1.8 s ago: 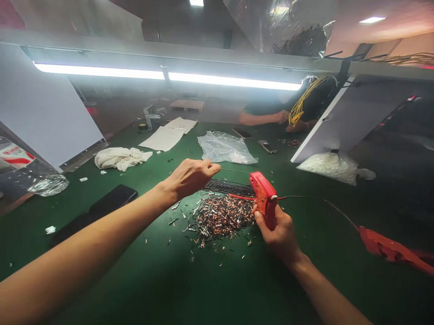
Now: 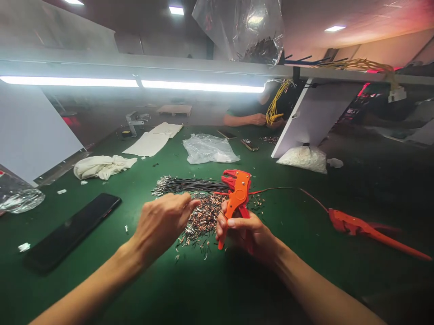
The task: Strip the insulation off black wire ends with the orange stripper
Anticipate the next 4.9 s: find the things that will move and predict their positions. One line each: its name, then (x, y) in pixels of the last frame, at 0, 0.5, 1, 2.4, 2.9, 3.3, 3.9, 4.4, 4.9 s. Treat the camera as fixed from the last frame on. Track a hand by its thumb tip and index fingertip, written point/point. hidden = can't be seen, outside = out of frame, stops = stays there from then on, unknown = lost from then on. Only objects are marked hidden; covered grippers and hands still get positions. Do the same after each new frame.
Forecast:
orange wire stripper: (237, 197) (220, 212) (220, 208) (221, 218) (222, 216) (229, 205) (226, 207) (225, 205) (237, 198)
single black wire: (210, 202) (196, 213) (183, 207) (162, 186) (158, 186) (154, 202) (159, 244) (217, 238) (152, 236)
left hand: (194, 201)/(186, 213) (206, 213)/(196, 228) (191, 209)/(192, 219) (175, 188)/(174, 188) (172, 190)/(170, 191) (182, 195)/(178, 194) (197, 212)/(199, 210) (222, 242)/(234, 249) (185, 207)/(183, 210)
right hand: (230, 225)/(226, 212) (215, 252)/(210, 237) (215, 242)/(209, 229) (217, 248)/(210, 242) (218, 247)/(211, 241) (220, 229)/(216, 223) (219, 231)/(215, 227) (234, 240)/(217, 216) (234, 236)/(221, 212)

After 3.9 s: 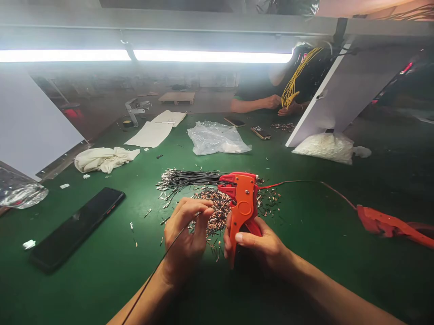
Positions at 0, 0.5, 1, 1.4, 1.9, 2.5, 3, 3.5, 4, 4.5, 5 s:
orange wire stripper: (243, 207) (240, 203) (256, 197) (242, 212) (237, 217) (242, 213) (246, 212) (248, 210) (245, 211) (244, 206) (247, 201)
single black wire: (165, 254) (232, 241) (156, 246) (160, 262) (158, 249) (158, 249) (158, 252) (161, 255) (163, 254) (156, 237) (180, 203)
left hand: (208, 213)/(211, 213) (238, 246)/(253, 256) (194, 207)/(192, 212) (202, 215)/(205, 222) (205, 213)/(207, 224) (204, 218)/(205, 231) (205, 220)/(205, 232) (209, 224)/(209, 236) (211, 224)/(209, 236) (207, 207)/(202, 222) (229, 211)/(221, 224)
right hand: (235, 236)/(229, 230) (252, 246)/(231, 217) (254, 242)/(237, 214) (244, 261)/(225, 233) (236, 261)/(225, 242) (241, 252)/(227, 242) (241, 249)/(231, 241) (242, 246)/(236, 241) (238, 241)/(238, 245) (239, 223)/(234, 229) (235, 226)/(231, 219)

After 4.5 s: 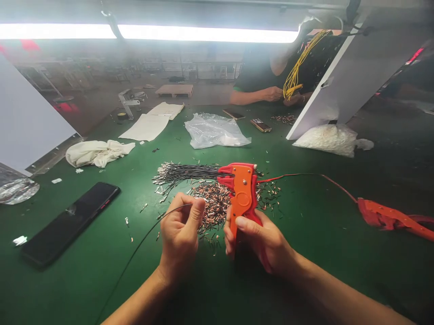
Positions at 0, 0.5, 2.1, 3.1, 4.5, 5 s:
orange wire stripper: (242, 200) (246, 194) (253, 189) (243, 196) (235, 216) (235, 217)
single black wire: (148, 234) (175, 197) (230, 239) (170, 235) (146, 213) (150, 212)
left hand: (203, 202)/(198, 217) (227, 206)/(218, 219) unknown
right hand: (237, 218)/(232, 224) (233, 220)/(229, 213) (237, 217)/(239, 205) (229, 225)/(228, 215) (230, 261)/(223, 247) (229, 263)/(224, 250)

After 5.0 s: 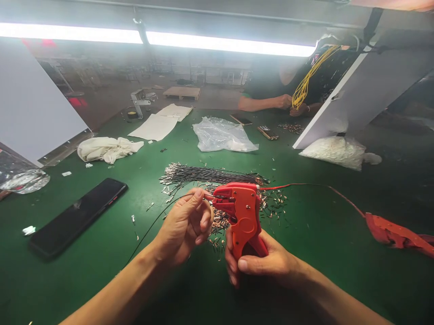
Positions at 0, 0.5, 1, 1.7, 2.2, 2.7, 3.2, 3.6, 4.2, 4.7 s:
orange wire stripper: (245, 222) (247, 223) (245, 225) (247, 223) (245, 213) (245, 217) (242, 214) (243, 214) (250, 210) (253, 211)
single black wire: (163, 211) (158, 213) (156, 213) (157, 207) (151, 225) (157, 226) (152, 218) (151, 210) (145, 207) (146, 205)
left hand: (206, 189)/(209, 201) (209, 191)/(205, 205) (210, 191)/(206, 207) (209, 192)/(201, 210) (192, 190)/(194, 202) (209, 197)/(207, 210) (202, 194)/(202, 199) (197, 195)/(201, 195) (196, 198)/(204, 197) (190, 201)/(205, 200)
right hand: (241, 269)/(233, 255) (241, 261)/(240, 259) (240, 261)/(238, 262) (241, 256)/(243, 265) (235, 230)/(242, 246) (238, 235)/(244, 255) (241, 244)/(228, 234) (249, 245)/(231, 235) (251, 243)/(235, 238) (252, 242)/(238, 241)

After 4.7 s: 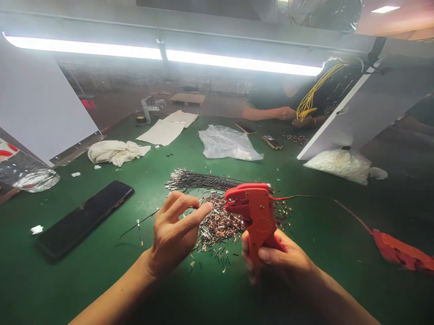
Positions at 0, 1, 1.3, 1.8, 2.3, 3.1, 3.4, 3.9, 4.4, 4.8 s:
orange wire stripper: (260, 222) (258, 225) (254, 227) (251, 225) (249, 226) (257, 229) (256, 228) (251, 229) (252, 224) (248, 226)
single black wire: (157, 210) (162, 207) (163, 206) (160, 211) (157, 217) (161, 213) (157, 214) (159, 209) (172, 203) (171, 203)
left hand: (198, 208)/(214, 209) (205, 211)/(217, 212) (202, 206)/(211, 206) (202, 211)/(212, 211) (209, 217)/(214, 217) (208, 221)/(215, 221) (208, 221)/(214, 218) (205, 214)/(211, 214) (209, 209)/(214, 212) (207, 207)/(211, 212)
right hand: (260, 255)/(245, 252) (259, 255)/(249, 261) (257, 259)/(248, 261) (261, 257)/(243, 256) (262, 259)/(242, 261) (261, 262)/(253, 267) (257, 261)/(256, 277) (244, 251)/(255, 276) (248, 246)/(250, 264) (251, 250)/(242, 262)

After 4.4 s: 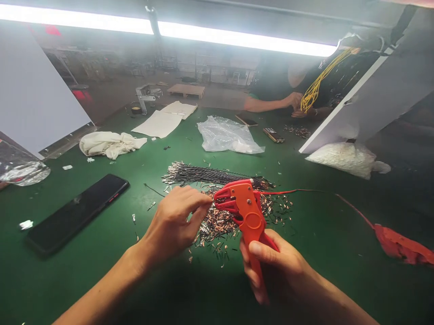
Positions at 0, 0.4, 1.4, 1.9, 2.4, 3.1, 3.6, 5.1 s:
orange wire stripper: (252, 219) (248, 221) (250, 223) (250, 223) (252, 224) (253, 225) (251, 224) (263, 212)
left hand: (207, 204)/(212, 207) (205, 201)/(209, 207) (204, 208)/(210, 212) (205, 205)/(209, 209) (206, 207)/(210, 209) (204, 207)/(208, 210) (202, 207)/(205, 208) (191, 194)/(200, 192)
right hand: (248, 242)/(249, 260) (250, 246)/(240, 258) (253, 257)/(241, 263) (253, 254)/(241, 261) (248, 252)/(247, 267) (247, 249)/(249, 266) (244, 249)/(256, 277) (269, 237)/(250, 250)

